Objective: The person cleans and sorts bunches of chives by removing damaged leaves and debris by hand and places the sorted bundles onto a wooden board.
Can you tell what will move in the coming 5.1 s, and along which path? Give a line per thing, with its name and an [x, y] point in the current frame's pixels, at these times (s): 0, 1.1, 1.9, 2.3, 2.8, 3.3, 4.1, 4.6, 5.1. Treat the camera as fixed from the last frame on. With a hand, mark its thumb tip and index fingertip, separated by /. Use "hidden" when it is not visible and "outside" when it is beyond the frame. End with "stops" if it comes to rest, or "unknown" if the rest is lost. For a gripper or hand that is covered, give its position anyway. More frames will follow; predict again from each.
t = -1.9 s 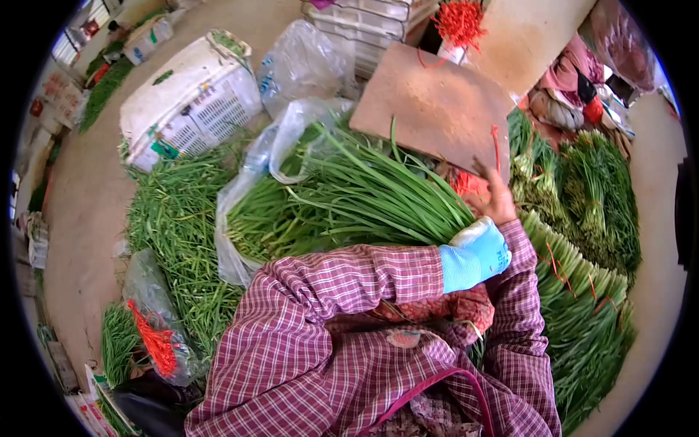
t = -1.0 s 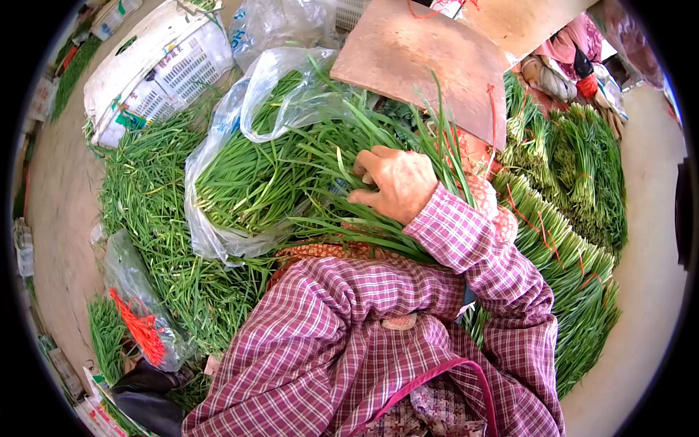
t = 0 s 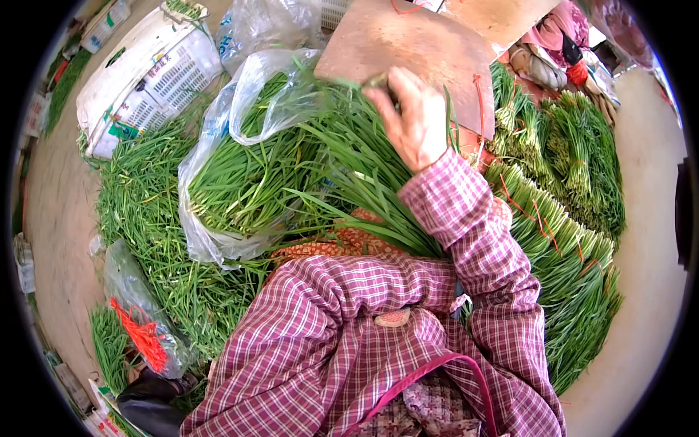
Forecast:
bunch of green chives: [380, 184] [370, 182] [375, 193] [392, 186] [395, 182] [395, 192] [629, 103] [586, 105] [503, 66]
red tying string: [481, 111] [481, 111] [481, 111] [481, 111] [481, 111] hidden hidden [487, 107] [426, 89]
left hand: [479, 283]/[483, 273] [482, 291]/[487, 280] [471, 288]/[478, 276] [460, 289]/[468, 277] [457, 264]/[463, 262] [489, 253]/[497, 248] unknown
right hand: [369, 92]/[376, 89] [375, 169]/[382, 163] [355, 143]/[352, 138] [390, 36]/[393, 25] [439, 116]/[438, 113] [487, 86]/[470, 69] [556, 55]/[565, 29] [573, 119]/[598, 98] [487, 64]/[487, 40]

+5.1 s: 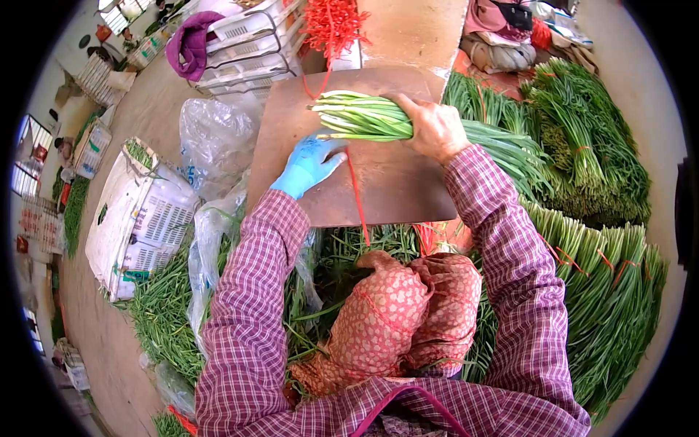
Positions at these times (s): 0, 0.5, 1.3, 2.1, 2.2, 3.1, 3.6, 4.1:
bunch of green chives: [421, 126] [374, 152] [331, 173] [248, 260] stops
left hand: [343, 156]/[341, 144] [321, 163]/[285, 108] [181, 257]/[169, 240] [243, 360]/[236, 351] [242, 360]/[236, 351] [252, 354]/[246, 348] [257, 362]/[245, 351] [256, 361]/[247, 352]
right hand: [405, 126]/[391, 96] [363, 187]/[342, 128] [351, 185]/[339, 129] [248, 345]/[225, 334] [248, 326]/[234, 322] [250, 332]/[255, 313] [286, 327]/[285, 312] [200, 300]/[198, 291]

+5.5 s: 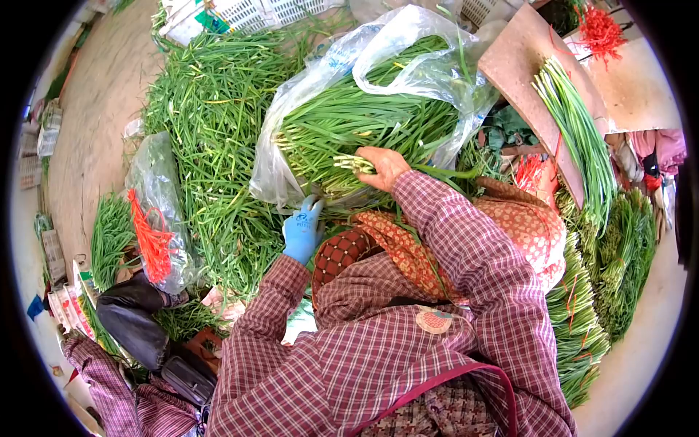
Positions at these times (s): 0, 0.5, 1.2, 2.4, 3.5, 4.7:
bunch of green chives: hidden [397, 162] [399, 158] [409, 159] [419, 130] [550, 162]
left hand: [320, 223]/[321, 202] [320, 185]/[318, 177] [352, 191]/[348, 195] [362, 181]/[359, 185] [430, 166]/[416, 124] [554, 122]/[539, 60]
right hand: [358, 177]/[356, 157] [361, 190]/[353, 169] [375, 189]/[343, 177] [385, 191]/[358, 172] [404, 148]/[419, 103] [602, 132]/[587, 97]

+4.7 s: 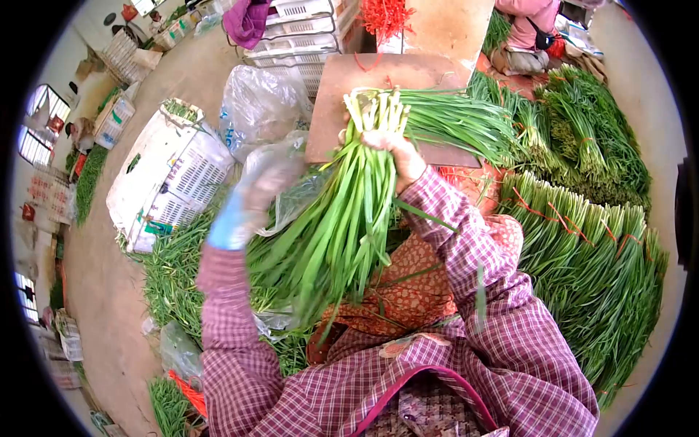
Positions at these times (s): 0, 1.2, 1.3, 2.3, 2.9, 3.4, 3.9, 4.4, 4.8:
bunch of green chives: [347, 202] [301, 214] [290, 217] [276, 235] [277, 235] [285, 235] [293, 240] [267, 227] [261, 230]
left hand: [280, 208]/[286, 153] [324, 267]/[324, 246] [311, 265]/[313, 249] [275, 298]/[289, 278] [282, 291]/[287, 273] [286, 289]/[274, 257] [284, 278]/[265, 243] [243, 254]/[250, 205] [239, 246]/[256, 198]
right hand: [363, 136]/[345, 121] [331, 184]/[343, 159] [349, 173]/[358, 146] [353, 206]/[350, 160] [358, 189]/[370, 170] [398, 158]/[403, 151] [314, 194]/[318, 170] [355, 170]/[364, 154] [310, 210]/[306, 196]

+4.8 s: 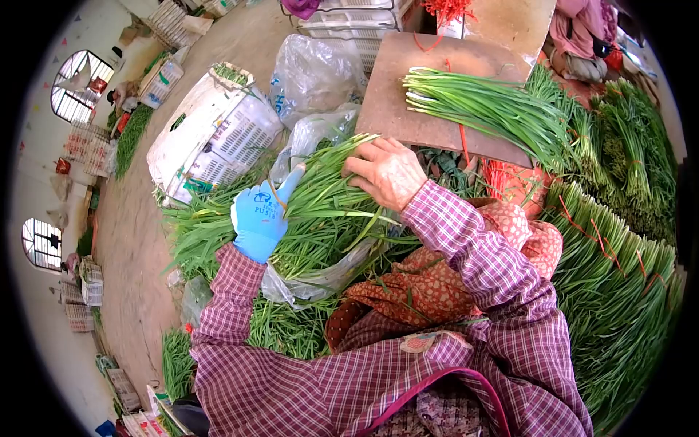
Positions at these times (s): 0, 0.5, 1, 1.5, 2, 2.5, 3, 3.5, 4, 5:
bunch of green chives: [300, 197] [296, 190] [292, 198] [277, 215] [300, 233] [303, 193] [322, 196] [322, 196] [317, 188] [308, 190]
left hand: [275, 210]/[299, 164] [251, 211]/[270, 171] [256, 204]/[282, 168] [258, 212]/[285, 185] [273, 227]/[305, 194] [294, 249]/[270, 201] [320, 241]/[309, 215] [322, 238]/[304, 217] [304, 223]/[288, 184] [280, 226]/[276, 183]
right hand: [353, 183]/[351, 168] [454, 156]/[456, 149] [344, 164]/[366, 152] [439, 171]/[446, 165] [349, 191]/[334, 190] [452, 166]/[449, 173] [380, 153]/[378, 146] [348, 170]/[349, 177] [418, 186]/[424, 179] [385, 161]/[392, 151]

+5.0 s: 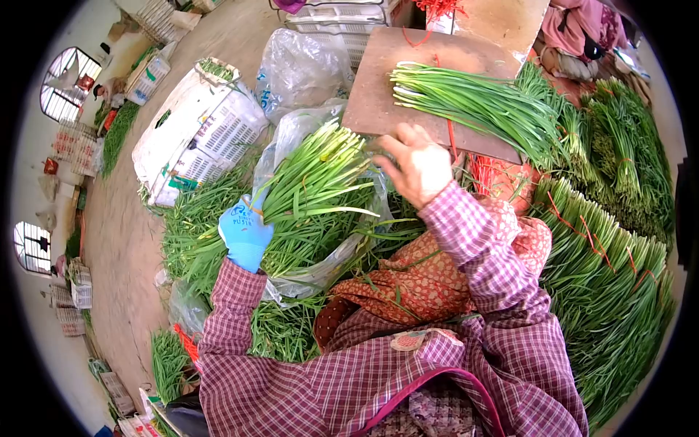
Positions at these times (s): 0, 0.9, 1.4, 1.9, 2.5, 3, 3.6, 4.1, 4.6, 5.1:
bunch of green chives: [297, 188] [294, 189] [296, 192] [289, 190] [292, 188] [298, 193] [299, 186] [291, 198] [302, 203] [290, 205]
left hand: [268, 225]/[264, 181] [252, 219]/[264, 174] [255, 213]/[279, 173] [245, 216]/[258, 172] [246, 216]/[260, 170] [251, 205]/[281, 167] [270, 222]/[267, 185] [285, 248]/[288, 221] [306, 250]/[305, 224] [292, 256]/[291, 226]
right hand: [377, 159]/[383, 149] [430, 167]/[433, 163] [352, 173]/[352, 162] [408, 171]/[416, 162] [431, 190]/[436, 183] [359, 166]/[368, 154] [429, 135]/[424, 133] [396, 153]/[400, 143] [342, 160]/[348, 139] [404, 143]/[408, 136]

